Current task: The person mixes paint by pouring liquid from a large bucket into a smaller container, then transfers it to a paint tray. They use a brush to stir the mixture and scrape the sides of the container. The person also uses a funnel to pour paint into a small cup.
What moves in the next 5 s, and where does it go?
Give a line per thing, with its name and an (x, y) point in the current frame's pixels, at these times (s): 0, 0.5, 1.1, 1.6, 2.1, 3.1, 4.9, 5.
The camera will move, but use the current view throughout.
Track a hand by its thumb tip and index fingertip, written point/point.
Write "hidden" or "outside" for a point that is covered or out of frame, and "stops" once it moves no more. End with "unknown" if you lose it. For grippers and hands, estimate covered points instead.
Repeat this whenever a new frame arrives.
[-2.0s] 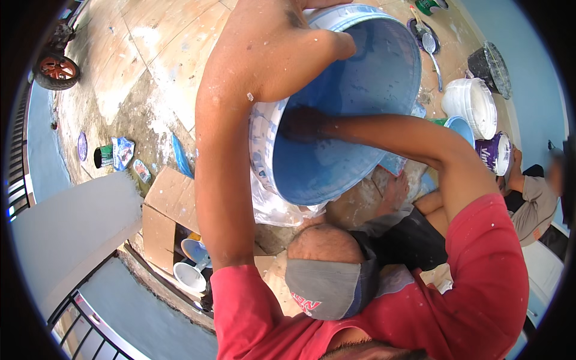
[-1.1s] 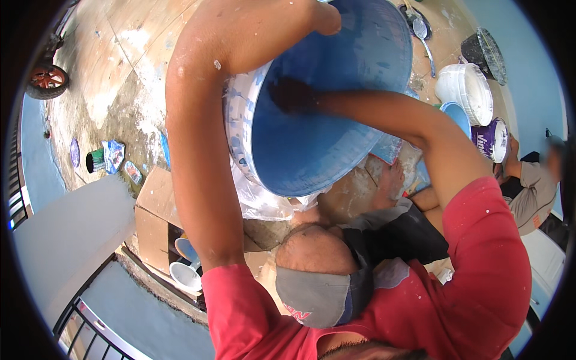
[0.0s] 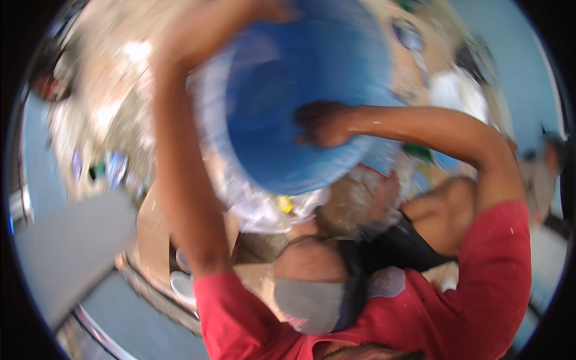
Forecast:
large light blue paint bucket: (292, 94) (166, 95) (174, 99) (181, 99) (190, 91) (281, 64) (404, 56) (405, 55)
purple paint pail with white interior: (483, 143) (483, 143) (483, 143) (483, 143) (470, 152) (398, 114) (349, 128) (350, 127)
left hand: (289, 23)/(283, 15) (93, 101)/(102, 98) (160, 111)/(165, 113) (172, 107)/(174, 110) (182, 92)/(182, 97) (188, 114)/(170, 75) (383, 133)/(388, 67) (383, 132)/(388, 67)
right hand: (297, 138)/(302, 121) (449, 138)/(449, 136) (480, 144)/(471, 148) (471, 136)/(460, 134) (465, 170)/(469, 169) (439, 132)/(432, 117) (370, 97)/(360, 95) (370, 97)/(359, 95)

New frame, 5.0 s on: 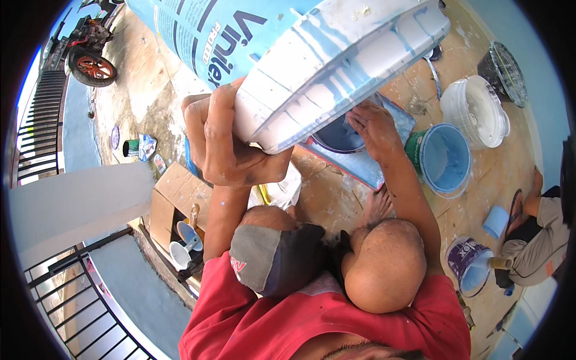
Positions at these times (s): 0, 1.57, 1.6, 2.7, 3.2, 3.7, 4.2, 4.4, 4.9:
large light blue paint bucket: (292, 54) (199, 67) stops
purple paint pail with white interior: (340, 133) (349, 113) (349, 113) (353, 115) (352, 114) (352, 118) (352, 116) stops
left hand: (279, 122)/(223, 74) (202, 103)/(203, 107) (239, 103)/(232, 103) (318, 110)/(313, 100) (316, 108)/(311, 99) (314, 114)/(312, 98) (319, 100)/(322, 85) stops
right hand: (358, 104)/(352, 102) (345, 128)/(350, 125) (343, 127)/(347, 125) (369, 135)/(367, 133) (344, 117)/(340, 117) (345, 149)/(345, 146) (349, 125)/(346, 116) (343, 137)/(341, 132) (337, 105)/(335, 101)

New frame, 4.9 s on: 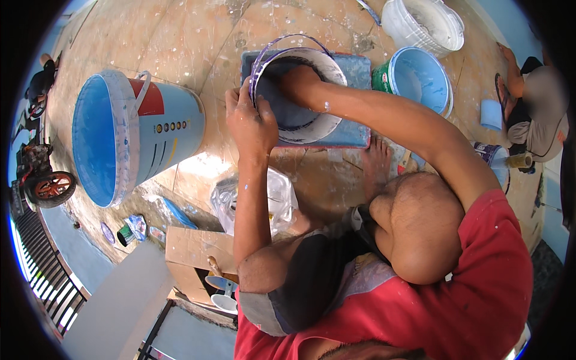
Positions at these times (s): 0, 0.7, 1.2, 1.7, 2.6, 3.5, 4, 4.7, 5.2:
purple paint pail with white interior: (299, 94) (309, 96) (310, 97) (309, 99) (311, 98) (291, 91) (264, 89) (250, 99) (235, 109)
bamboo stick coated in blue paint: (511, 161) (511, 161) (511, 161) (511, 161) (511, 161) (511, 161) (511, 161) (511, 160) (538, 178)
left hand: (259, 100)/(255, 81) (268, 97)/(263, 74) (272, 100)/(269, 76) (270, 104)/(268, 80) (277, 99)/(275, 74) (247, 102)/(235, 84) (226, 103)/(217, 97) (195, 98)/(193, 101) (178, 120)/(180, 120)
right hand: (283, 88)/(278, 85) (305, 104)/(305, 103) (278, 121)/(281, 117) (290, 119)/(290, 117) (276, 119)/(278, 117) (280, 120)/(281, 116) (281, 119)/(284, 114) (506, 156)/(515, 168) unknown

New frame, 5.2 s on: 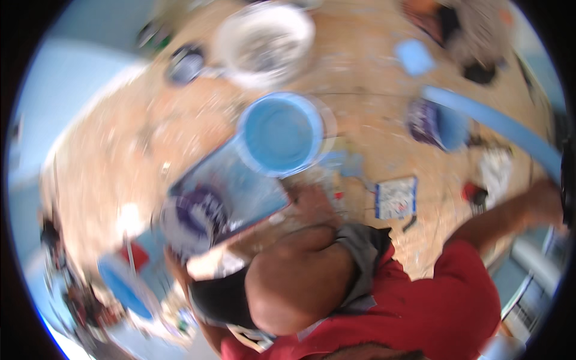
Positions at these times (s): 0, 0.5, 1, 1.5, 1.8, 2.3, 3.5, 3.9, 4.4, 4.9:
purple paint pail with blue interior: (437, 123) (437, 123) (437, 123) (437, 123) (437, 123) (437, 123) (311, 111) (198, 148) (162, 220) (347, 55)
bamboo stick coated in blue paint: (504, 128) (311, 237) (180, 275) (181, 282) (220, 287) hidden hidden (239, 286) stops
white plastic bag with yellow packets: (242, 274) (242, 274) (242, 272) (211, 298) (199, 294) (204, 291) stops
left hand: (166, 243)/(169, 238) (182, 284)/(186, 278) (250, 280)/(248, 287) (205, 310)/(208, 308) (209, 309)/(209, 304) (197, 288)/(195, 291) (185, 294)/(179, 296) (197, 279)/(192, 275) (218, 260)/(199, 260) (220, 235)/(214, 238)

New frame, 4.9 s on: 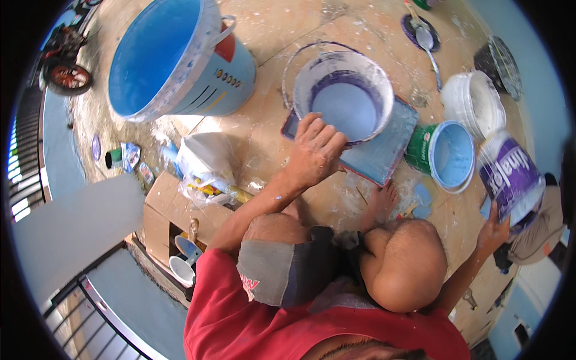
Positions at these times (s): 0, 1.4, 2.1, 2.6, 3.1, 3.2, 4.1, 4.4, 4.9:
purple paint pail with white interior: (343, 97) (338, 106) (356, 102) (359, 108) (344, 111) (337, 118) (344, 122) stops
purple paint pail with blue interior: (510, 178) (464, 231) stops
black bucket with yellow handle: (498, 67) (498, 67) (498, 67) (498, 67) (498, 67) (506, 77) (505, 40) (461, 43) (343, 25)
left hand: (340, 144)/(341, 141) (316, 166)/(303, 159) (330, 148)/(337, 144) (331, 149)/(341, 148) (323, 152)/(331, 151) (318, 158)/(327, 157) (320, 156)/(312, 129) (335, 56)/(306, 35) (303, 55)/(298, 51)
right hand: (495, 204)/(501, 202) (446, 183)/(445, 180) (452, 178)/(473, 182) (400, 171)/(417, 153) (516, 109)/(510, 111) (525, 104)/(519, 109) (524, 87)/(526, 86) (512, 81)/(511, 73) (409, 80)/(404, 68)

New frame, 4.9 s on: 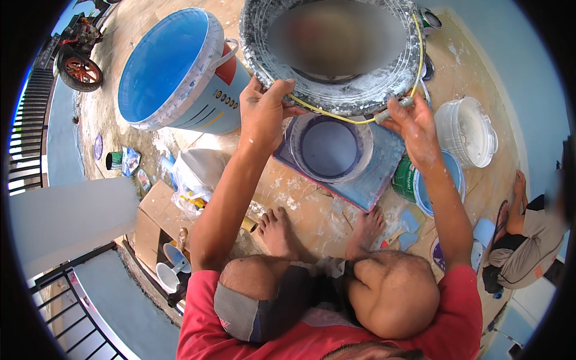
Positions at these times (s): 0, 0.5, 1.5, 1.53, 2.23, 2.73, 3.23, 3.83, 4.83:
purple paint pail with white interior: (329, 147) (346, 152) (427, 122) (426, 119) (442, 78) (442, 61) (425, 73) (404, 79) (404, 79)
black bucket with yellow handle: (331, 49) (315, 52) (325, 62) (324, 62) (319, 62) (319, 64) (326, 115) (335, 148) (328, 146)
left hand: (289, 79)/(286, 74) (280, 77)/(280, 73) (301, 93)/(300, 85) (301, 92)/(300, 84) (296, 86)/(297, 79) (291, 88)/(292, 83) (278, 149)/(284, 135) (303, 179)/(303, 172) (303, 179)/(304, 167)
right hand: (389, 101)/(387, 90) (363, 192)/(367, 188) (415, 92)/(431, 70) (414, 87)/(430, 66) (383, 50)/(406, 19) (453, 56)/(458, 54) (417, 100)/(418, 91) (338, 160)/(350, 141) (330, 160)/(324, 152)

